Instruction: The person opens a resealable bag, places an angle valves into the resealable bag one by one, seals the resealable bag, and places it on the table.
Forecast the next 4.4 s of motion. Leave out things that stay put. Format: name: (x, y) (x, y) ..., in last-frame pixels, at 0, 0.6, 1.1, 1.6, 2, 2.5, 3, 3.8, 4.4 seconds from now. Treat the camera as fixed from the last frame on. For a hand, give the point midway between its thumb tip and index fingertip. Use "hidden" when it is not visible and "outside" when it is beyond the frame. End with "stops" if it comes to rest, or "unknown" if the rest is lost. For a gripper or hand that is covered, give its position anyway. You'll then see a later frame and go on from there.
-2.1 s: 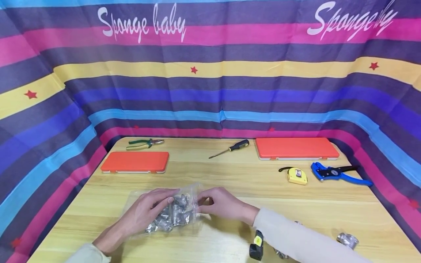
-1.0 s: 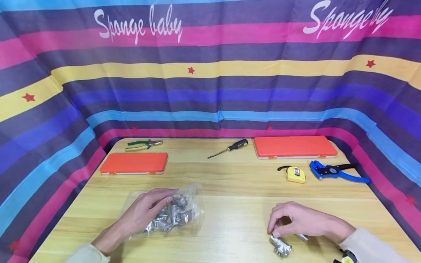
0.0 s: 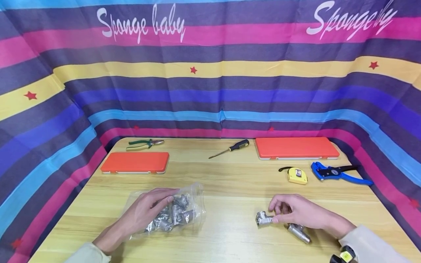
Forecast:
silver angle valve: (264, 219) (261, 216) (215, 198) hidden hidden hidden hidden hidden hidden
silver angle valve: (299, 233) (299, 233) (299, 233) (299, 233) (299, 233) (299, 233) (295, 228) (286, 220) (217, 202)
right hand: (273, 220) (270, 221) (221, 206) (193, 213) (215, 208) (286, 213) (299, 221) (296, 222) (226, 206)

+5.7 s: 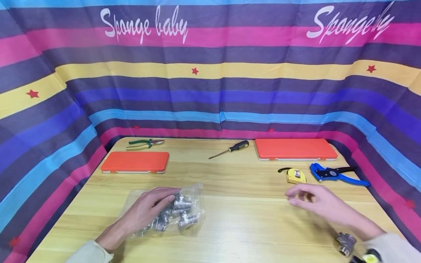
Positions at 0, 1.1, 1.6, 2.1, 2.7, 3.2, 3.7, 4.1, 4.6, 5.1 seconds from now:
silver angle valve: (345, 244) (342, 241) (289, 208) (216, 199) (190, 206) hidden hidden hidden hidden hidden
left hand: (176, 196) (175, 195) (176, 195) (175, 195) (176, 195) (176, 195) (177, 195) (185, 188) (201, 186) (196, 187)
right hand: (290, 200) (350, 239) (297, 209) (221, 202) (191, 213) (192, 210) (192, 230) (190, 234) (191, 241) (198, 236)

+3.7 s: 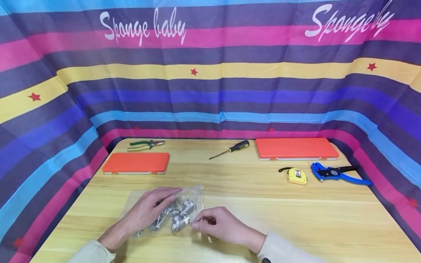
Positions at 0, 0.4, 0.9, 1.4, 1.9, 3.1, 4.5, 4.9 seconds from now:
clear resealable bag: (167, 213) (167, 214) (171, 215) (169, 215) (192, 217) (230, 186) stops
left hand: (177, 196) (184, 188) (200, 186) (196, 187) (203, 177) (201, 161) (208, 166) (210, 166)
right hand: (191, 230) (189, 234) (190, 241) (198, 236) (237, 210) (271, 155) (265, 164) (263, 164)

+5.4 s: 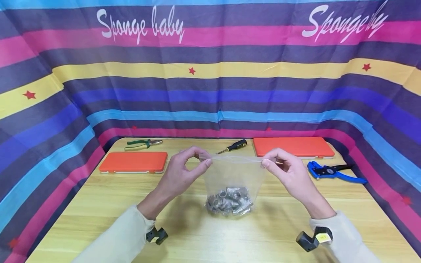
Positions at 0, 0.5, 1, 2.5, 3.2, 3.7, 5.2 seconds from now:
left hand: (209, 162) (211, 162) (217, 166) (212, 168) (209, 168) (206, 168) (206, 162)
right hand: (264, 164) (256, 165) (226, 165) (220, 171) (230, 171) (239, 170) (264, 171)

